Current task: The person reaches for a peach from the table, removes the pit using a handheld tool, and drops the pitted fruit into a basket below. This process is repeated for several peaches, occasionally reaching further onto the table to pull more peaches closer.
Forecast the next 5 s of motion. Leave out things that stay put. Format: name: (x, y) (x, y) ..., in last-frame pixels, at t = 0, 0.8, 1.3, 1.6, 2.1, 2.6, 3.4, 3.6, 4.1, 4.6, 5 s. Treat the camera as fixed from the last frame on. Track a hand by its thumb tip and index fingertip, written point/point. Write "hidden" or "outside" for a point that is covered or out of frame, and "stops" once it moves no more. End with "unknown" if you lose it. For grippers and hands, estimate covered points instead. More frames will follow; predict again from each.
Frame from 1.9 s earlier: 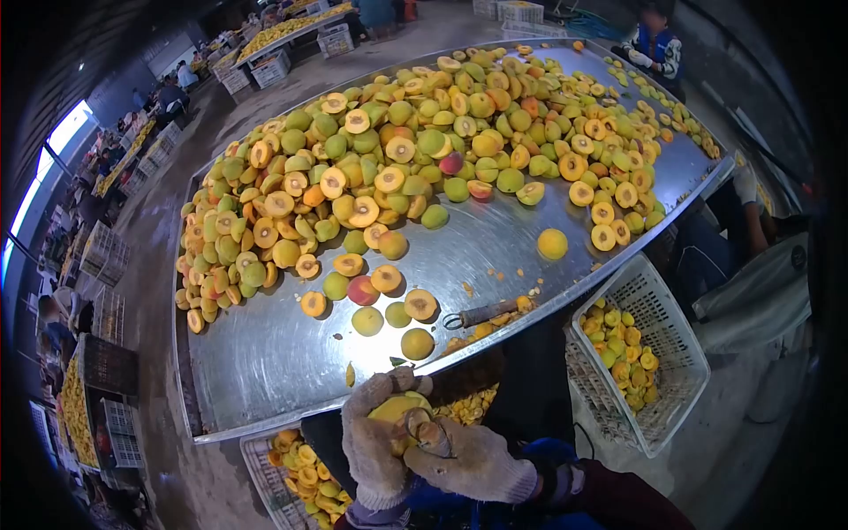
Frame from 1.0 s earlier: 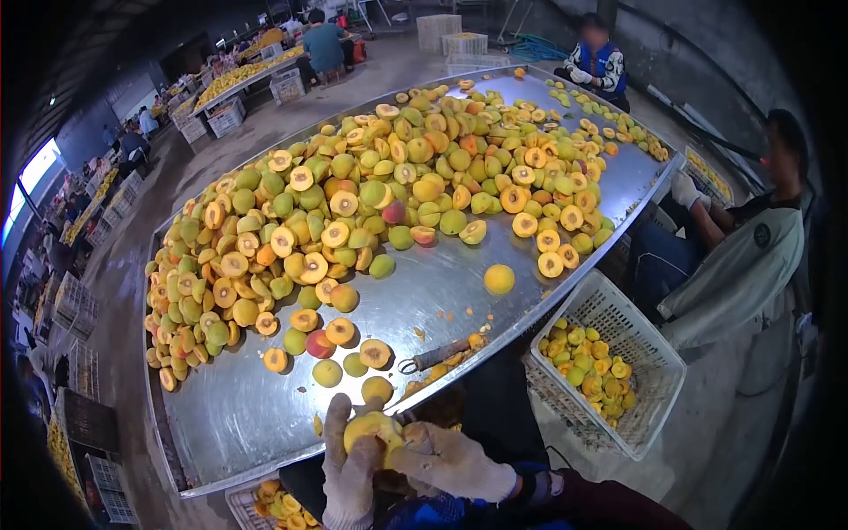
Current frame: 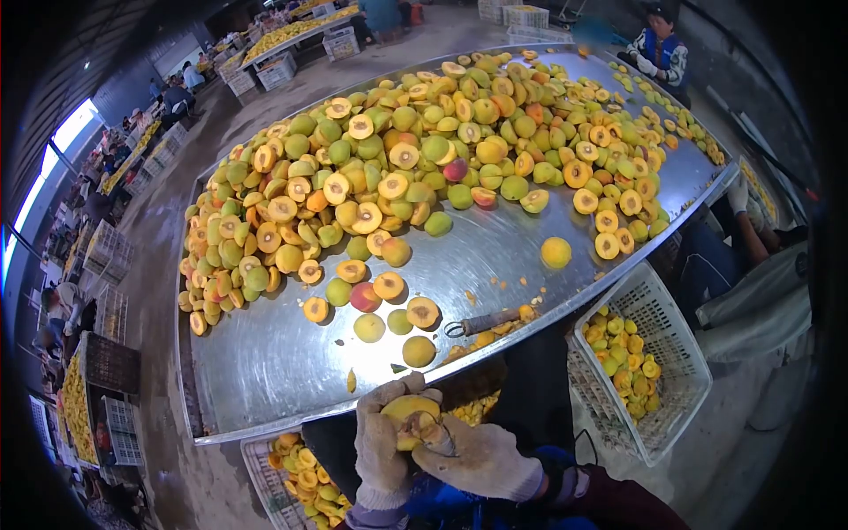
metal pitting tool: (435, 435) hidden hidden hidden hidden hidden (416, 435) (423, 435) hidden hidden hidden
yellow-green peach half: (409, 419) (426, 442) (433, 424) (437, 421) (424, 427) (434, 424) (386, 411) (353, 421) hidden hidden hidden
orange-yellow peach half: (396, 252) (396, 252) (396, 252) (396, 252) (396, 252) (396, 252) (396, 252) (396, 252) (396, 252) (392, 280) (377, 350)
red-skinned peach half: (366, 297) (366, 297) (366, 297) (366, 297) (366, 297) (366, 297) (366, 297) (366, 297) (366, 297) (348, 327) (333, 352)
orange-fleshed peach half: (388, 285) (388, 285) (388, 285) (388, 285) (388, 285) (388, 285) (388, 285) (388, 285) (388, 285) (370, 328) (355, 365)
pale yellow-green peach half: (368, 327) (368, 327) (368, 327) (368, 327) (368, 327) (368, 327) (368, 327) (368, 327) (368, 327) (375, 344) (343, 388)
left hand: (372, 414)/(399, 388) (462, 433)/(458, 404) (472, 424)/(463, 397) (467, 423)/(463, 397) (455, 421)/(456, 401) (465, 417)/(462, 403) (358, 397)/(375, 381) (322, 410)/(338, 396) (350, 359)/(335, 339) (404, 290)/(389, 267) (354, 291)/(342, 275)
right hand: (425, 460)/(414, 443) (452, 467)/(455, 488) (467, 460)/(449, 480) (463, 447)/(457, 464) (474, 457)/(444, 472) (474, 461)/(446, 479) (429, 466)/(426, 481) (416, 458)/(431, 461) (456, 346)/(457, 363) (453, 350)/(460, 363) (453, 356)/(462, 362)

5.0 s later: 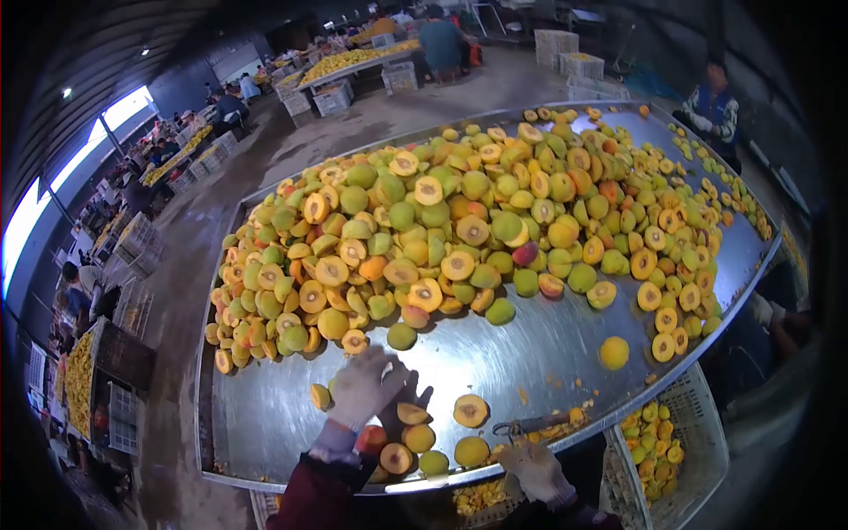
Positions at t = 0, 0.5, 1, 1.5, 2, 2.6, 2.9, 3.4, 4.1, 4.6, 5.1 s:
small yellow peach half: hidden hidden hidden (435, 525) outside outside outside hidden hidden hidden outside
left hand: (405, 383)/(394, 362) (394, 405)/(398, 390) (458, 507)/(473, 489) (410, 516)/(439, 492) outside/(456, 508) outside/(475, 509) outside/(463, 525) outside outside outside outside
right hand: (500, 462)/(506, 463) (513, 456)/(506, 456) (477, 519)/(473, 516) outside outside outside outside outside outside outside outside

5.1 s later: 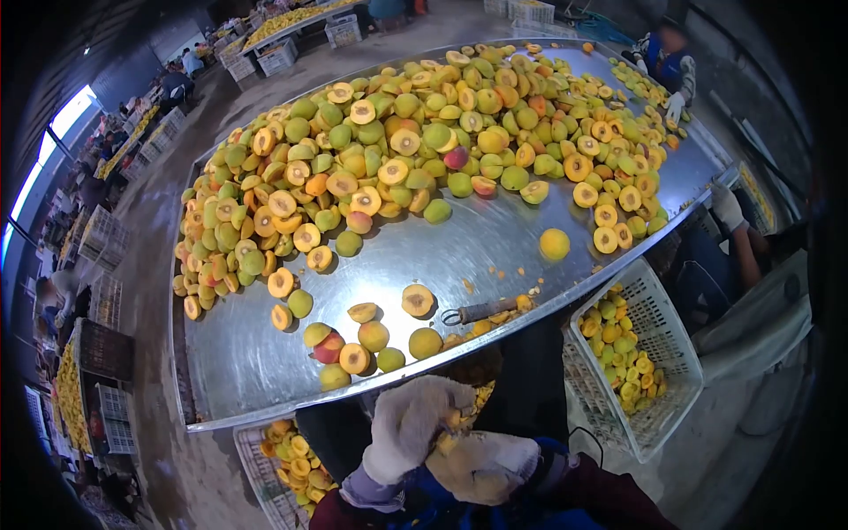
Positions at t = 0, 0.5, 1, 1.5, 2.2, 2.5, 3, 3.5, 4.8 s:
metal pitting tool: hidden hidden (427, 422) (435, 393) (440, 395) (440, 408) (443, 415) (444, 427) (408, 438)
small yellow peach half: (450, 421) (434, 392) (298, 439) hidden hidden hidden hidden hidden hidden
orange-fleshed peach half: (417, 299) (417, 299) (417, 299) (417, 299) (404, 354) (413, 377) (418, 392) (432, 399) (361, 418)
left hand: (451, 404)/(457, 396) (429, 354)/(457, 370) (320, 431)/(304, 413) (410, 354)/(402, 335) (405, 354)/(403, 327) (372, 366)/(402, 345) (412, 382)/(402, 362) (396, 388)/(413, 362) (330, 405)/(366, 378)
right hand: (451, 443)/(436, 460) (448, 476)/(431, 486) (433, 444)/(441, 457) (442, 413)/(454, 412) (436, 414)/(443, 392) (423, 441)/(441, 408) (427, 443)/(452, 412) (432, 460)/(424, 442) (402, 459)/(418, 429)

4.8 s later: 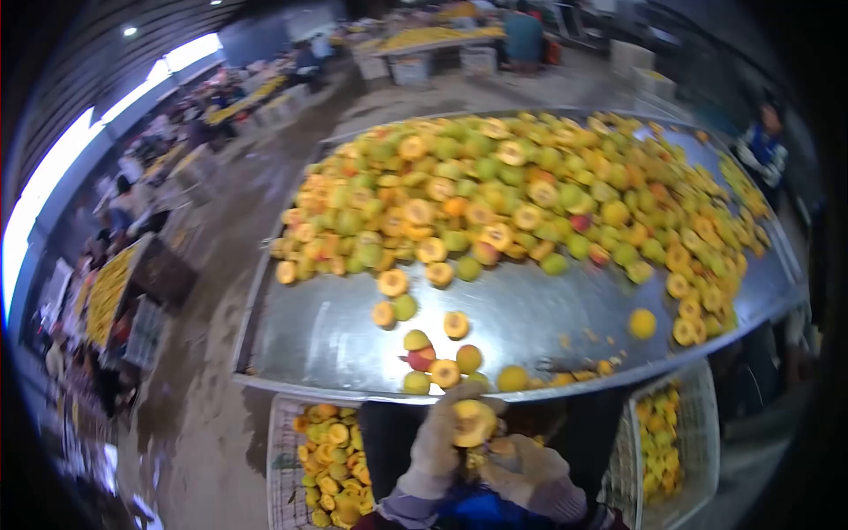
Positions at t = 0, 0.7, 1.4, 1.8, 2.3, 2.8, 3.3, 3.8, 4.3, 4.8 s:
metal pitting tool: (490, 453) (504, 450) (498, 453) (495, 455) (508, 447) (505, 446) (517, 440) (520, 445) (511, 447) (504, 448)
orange-fleshed peach half: (472, 423) (507, 419) (506, 447) (454, 413) hidden hidden hidden hidden hidden hidden
orange-yellow peach half: (468, 358) (468, 358) (468, 358) (468, 358) (473, 357) (485, 403) (496, 426) (495, 426) (489, 451) (517, 437)
small orange peach half: (456, 325) (456, 325) (456, 325) (456, 325) (466, 321) (498, 299) stops
left hand: (445, 404)/(478, 390) (483, 417)/(499, 396) (540, 443)/(539, 424) (425, 382)/(449, 390) (481, 365)/(475, 341) (492, 380)/(511, 376) (506, 403)/(519, 391) (506, 401)/(504, 389) (534, 421)/(537, 403) (520, 400)/(534, 403)
right hand: (481, 469)/(499, 448) (485, 473)/(493, 454) (500, 503)/(485, 506) (501, 488)/(492, 500) (498, 464)/(505, 468) (498, 456)/(508, 449) (498, 465)/(510, 438) (508, 458)/(509, 474) (515, 477)/(507, 494) (509, 485)/(494, 484)

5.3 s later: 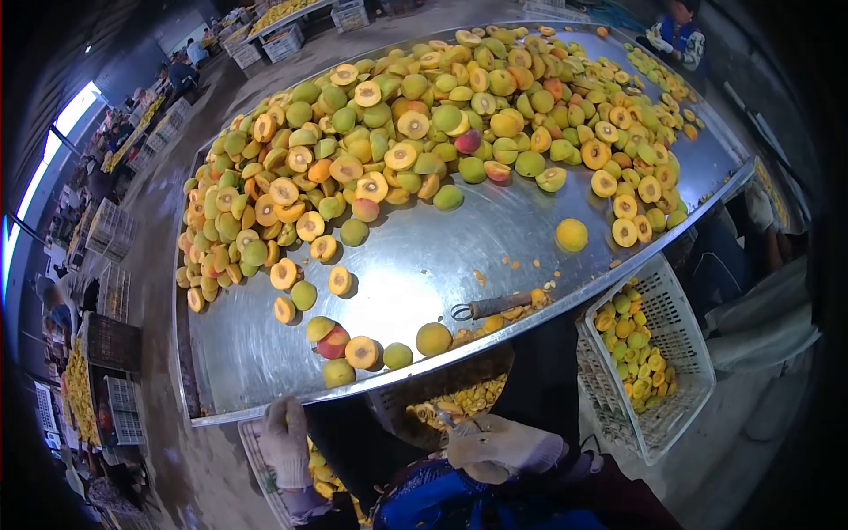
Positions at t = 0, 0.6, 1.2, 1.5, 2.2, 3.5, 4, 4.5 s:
metal pitting tool: (445, 419) (455, 419) (454, 416) (450, 420) (454, 431) hidden (449, 443) (435, 463)
large yellow peach half: (433, 339) (425, 322) (408, 381) (424, 404) (440, 411) hidden (465, 425) (426, 422)
left hand: (302, 405)/(297, 399) (428, 324)/(425, 301) (382, 357)/(414, 343) (387, 384)/(427, 363) (402, 387)/(434, 374) (482, 435)/(478, 400) (417, 404)/(463, 398) (380, 380)/(430, 388)
right hand: (456, 455)/(453, 457) (448, 441)/(465, 444) (441, 439)/(453, 418) (435, 447)/(445, 418) (435, 459)/(442, 449) (471, 476)/(450, 482) (461, 476)/(442, 490) (447, 498)/(422, 486)

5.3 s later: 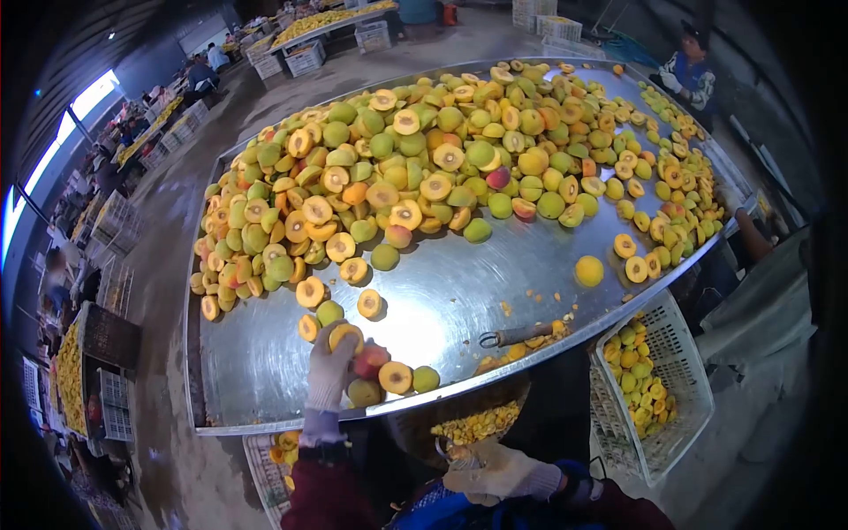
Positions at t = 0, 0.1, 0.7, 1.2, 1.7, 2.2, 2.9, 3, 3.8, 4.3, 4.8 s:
metal pitting tool: (456, 454) (449, 449) (447, 443) (453, 450) (461, 453) (467, 455) (456, 437) (449, 433) (454, 457) (454, 465) (453, 472)
yellow-green peach half: (346, 339) (358, 362) (430, 427) (439, 431) (375, 441) (330, 444) hidden hidden hidden hidden hidden
red-skinned peach half: (371, 360) (371, 360) (371, 360) (371, 360) (371, 360) (371, 360) (365, 357) (375, 373) (440, 428) (457, 447) (471, 453)
left hand: (356, 340)/(349, 327) (362, 356)/(365, 342) (398, 404)/(442, 393) (420, 440)/(427, 396) (463, 433)/(471, 419) (300, 423)/(318, 416) (352, 360)/(365, 341) (351, 379)/(385, 359) (433, 428)/(430, 396) (472, 438)/(469, 408) (430, 436)/(464, 425)
right hand: (447, 479)/(459, 483) (440, 475)/(447, 474) (431, 475)/(448, 448) (444, 469)/(445, 476) (478, 484)/(462, 498) (476, 485)/(480, 487) (446, 460)/(460, 469) (439, 457)/(454, 466) (441, 482)/(442, 482) (475, 492)/(476, 503) (478, 485)/(455, 498)

